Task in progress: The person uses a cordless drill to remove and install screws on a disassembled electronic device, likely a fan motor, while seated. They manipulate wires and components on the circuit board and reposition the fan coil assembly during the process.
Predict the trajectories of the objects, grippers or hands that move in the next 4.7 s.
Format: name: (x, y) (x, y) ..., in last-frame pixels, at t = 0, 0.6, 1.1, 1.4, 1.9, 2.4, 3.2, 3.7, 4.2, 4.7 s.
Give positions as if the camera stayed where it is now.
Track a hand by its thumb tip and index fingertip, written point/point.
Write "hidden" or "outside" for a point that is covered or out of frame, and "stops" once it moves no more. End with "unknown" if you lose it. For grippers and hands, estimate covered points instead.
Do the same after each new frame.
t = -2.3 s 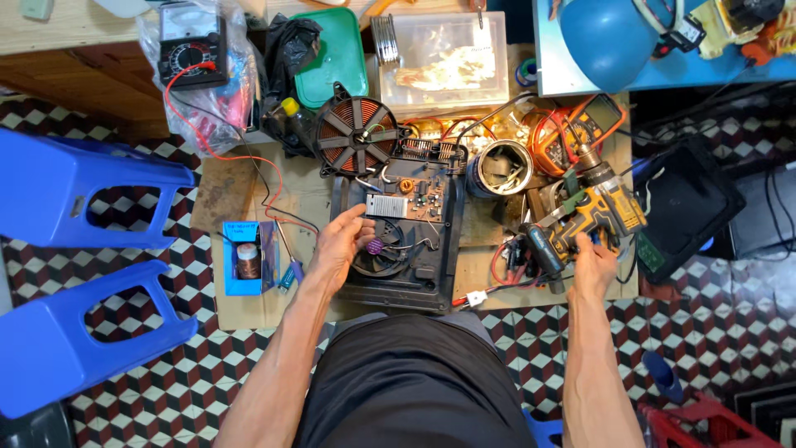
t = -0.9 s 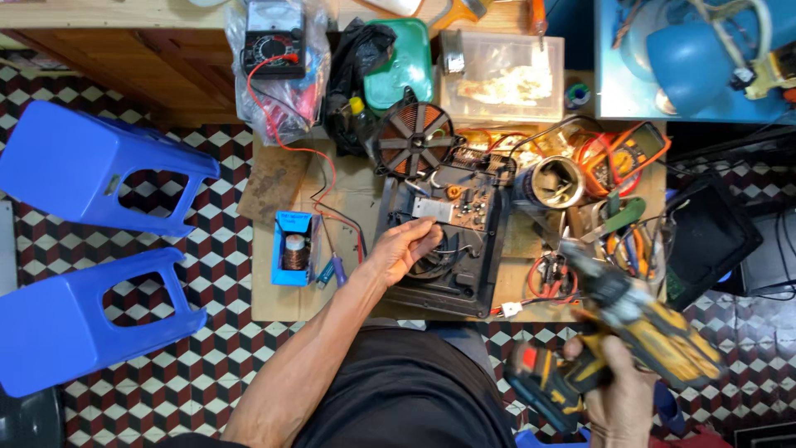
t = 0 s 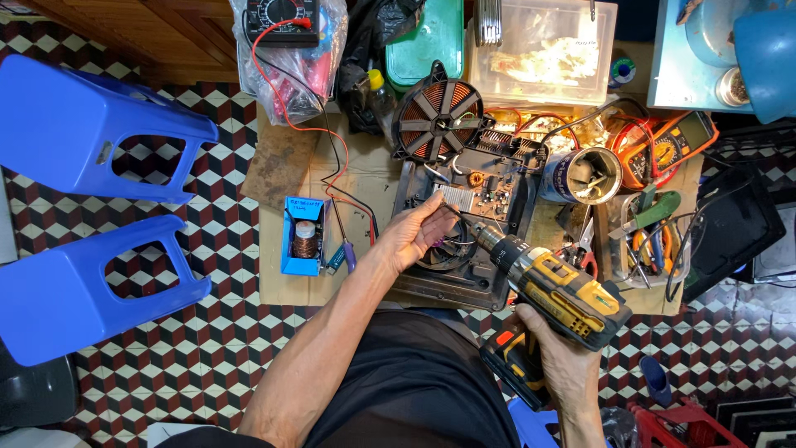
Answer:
yellow and black cordless drill: (551, 302) (521, 303) (508, 242) (504, 235) (499, 232) (497, 226) (512, 194) stops
left hand: (436, 195)/(447, 203) (445, 198)/(451, 202) (434, 195)/(434, 200) (440, 202)/(436, 197) (442, 208)/(444, 203) stops
right hand: (526, 310)/(535, 294) (495, 320)/(501, 297) (484, 257)/(494, 240) (481, 251)/(488, 238) (475, 246)/(485, 233) (472, 240)/(481, 230) (476, 207)/(493, 198) stops

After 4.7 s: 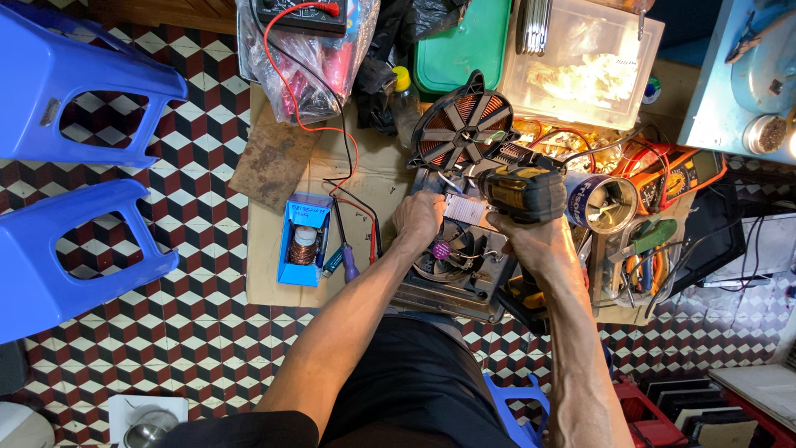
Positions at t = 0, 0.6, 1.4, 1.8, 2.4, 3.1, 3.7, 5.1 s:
yellow and black cordless drill: (524, 204) (527, 230) (521, 340) (522, 346) (487, 284) (486, 272) (488, 263) (496, 231)
left hand: (441, 207)/(441, 198) (439, 217)/(436, 216) (412, 228)/(414, 233) (423, 225)/(428, 229) (424, 213)/(428, 208) (425, 206)/(423, 197) (431, 207)/(432, 199) (434, 207)/(432, 197)
right hand: (488, 217)/(499, 204) (497, 250)/(518, 211) (485, 341)/(487, 330) (490, 352)/(498, 329) (459, 296)/(471, 283) (459, 282)/(470, 269) (464, 277)/(479, 259) (469, 249)/(483, 224)

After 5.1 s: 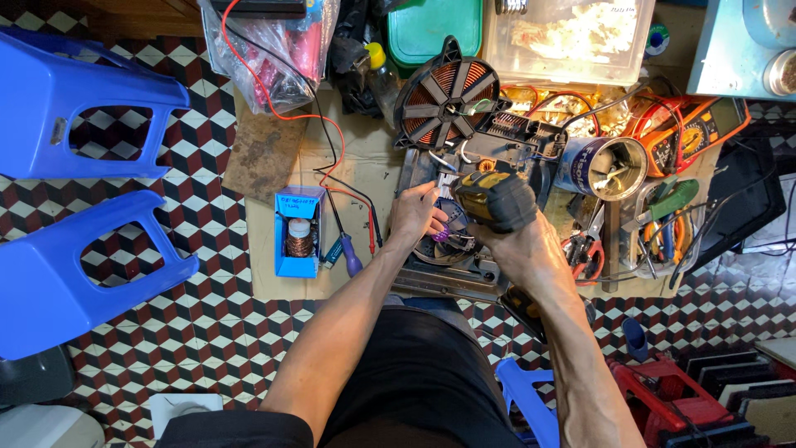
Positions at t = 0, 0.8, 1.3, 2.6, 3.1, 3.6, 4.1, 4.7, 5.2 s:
yellow and black cordless drill: (495, 208) (488, 210) (498, 213) (636, 256) (629, 247) (608, 229) (604, 228) (604, 224) (605, 189)
left hand: (437, 191)/(435, 181) (438, 189)/(437, 181) (439, 185)/(438, 176) (457, 196)/(461, 165) (453, 205)/(453, 168) (414, 198)/(393, 177) (416, 198)/(401, 182) (418, 199)/(400, 181) (422, 197)/(409, 183)
right hand: (468, 228)/(482, 201) (468, 231)/(497, 200) (489, 234)/(506, 200) (555, 269)/(558, 254) (550, 262)/(554, 249) (538, 243)/(544, 231) (538, 244)/(542, 231) (542, 242)/(546, 229) (551, 213)/(560, 195)

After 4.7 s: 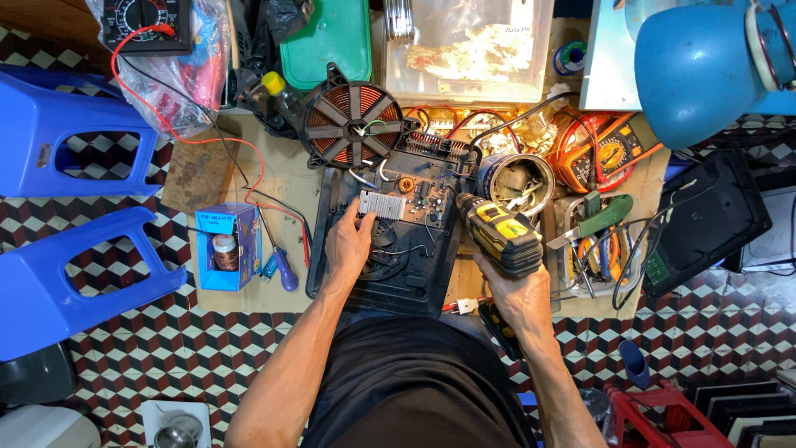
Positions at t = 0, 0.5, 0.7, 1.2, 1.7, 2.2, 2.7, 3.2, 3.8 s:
yellow and black cordless drill: (502, 241) (497, 207) (487, 206) (534, 272) (645, 329) (608, 255) (601, 261) stops
left hand: (373, 215)/(359, 198) (374, 213)/(365, 199) (377, 212)/(366, 198) (373, 212)/(362, 203) (361, 213)/(348, 199) (390, 243)/(386, 226) (361, 234)/(362, 220) (362, 251)/(366, 237) (388, 246)/(391, 234)
right hand: (477, 258)/(488, 245) (484, 230)/(499, 211) (484, 227)/(504, 192) (530, 287)/(528, 253) (608, 312)/(622, 298) (588, 243)/(585, 238) (576, 265)/(576, 259) (429, 218)/(442, 215) (452, 219)/(451, 218)

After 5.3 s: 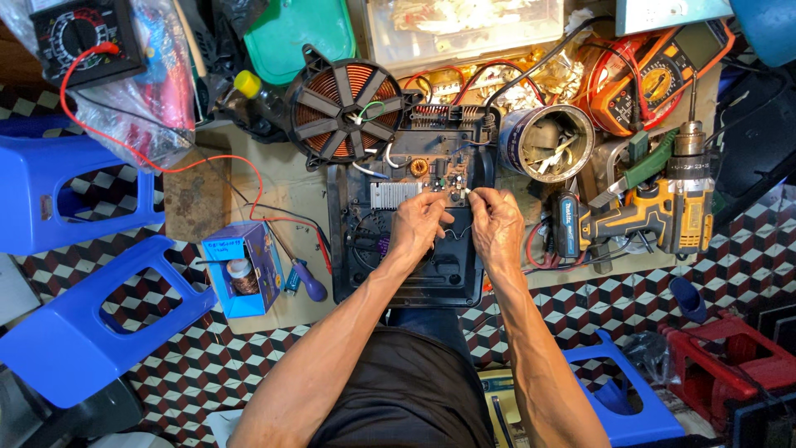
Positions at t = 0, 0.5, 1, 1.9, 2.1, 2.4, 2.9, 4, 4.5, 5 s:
thin fan wire with white connector: (458, 233) (462, 217) (462, 216) (446, 228) (444, 227) (441, 228) (439, 229) (425, 224) (423, 222) (424, 242)
left hand: (442, 201)/(446, 198) (451, 207)/(457, 201) (455, 204)/(460, 205) (426, 207)/(429, 203) (415, 215)/(421, 212) (411, 215)/(418, 213) (409, 213)/(417, 211) (413, 215)/(422, 212) (413, 216)/(422, 212) (365, 197)/(371, 194)
right hand: (473, 195)/(474, 193) (464, 207)/(465, 204) (467, 206)/(467, 205) (472, 192)/(475, 195) (474, 195)/(478, 198) (477, 196)/(481, 197) (483, 193)/(492, 192) (480, 193)/(491, 200) (482, 194)/(490, 200) (475, 202)/(484, 198)

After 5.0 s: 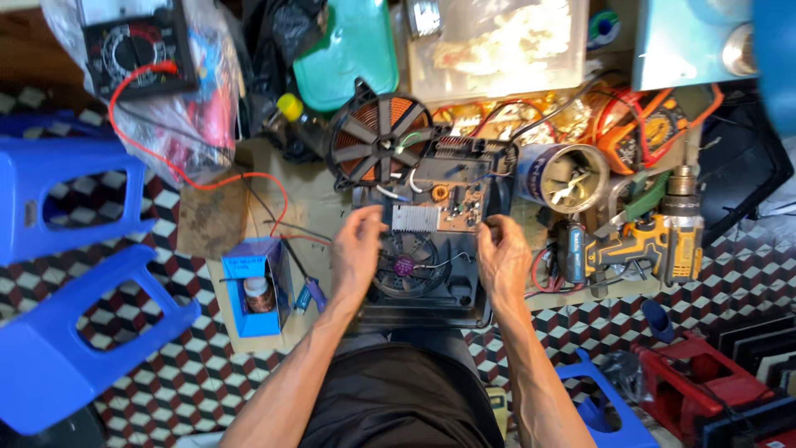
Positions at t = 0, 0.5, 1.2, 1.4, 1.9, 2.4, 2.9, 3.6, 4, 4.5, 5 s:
round copper coil in black frame: (381, 141) (383, 135) (414, 167) (430, 192) (435, 196) (436, 197) (436, 198) (436, 200) (437, 203) (434, 207) (430, 211)
left hand: (376, 215)/(379, 212) (337, 147)/(320, 137) (373, 185)/(368, 172) (394, 221)/(400, 203) (394, 224)/(399, 206) (395, 228)/(400, 209) (399, 232)/(404, 212) (401, 235)/(407, 215) (405, 238)/(411, 220) (422, 257)/(417, 235) (393, 209)/(379, 194)
right hand: (482, 225)/(489, 220) (448, 185)/(436, 191) (460, 187)/(464, 179) (453, 204)/(453, 201) (447, 210)/(444, 216) (460, 209)/(457, 208) (447, 213)/(446, 208) (447, 223)/(442, 205) (455, 221)/(462, 202) (469, 217)/(471, 208) (462, 225)/(470, 221)

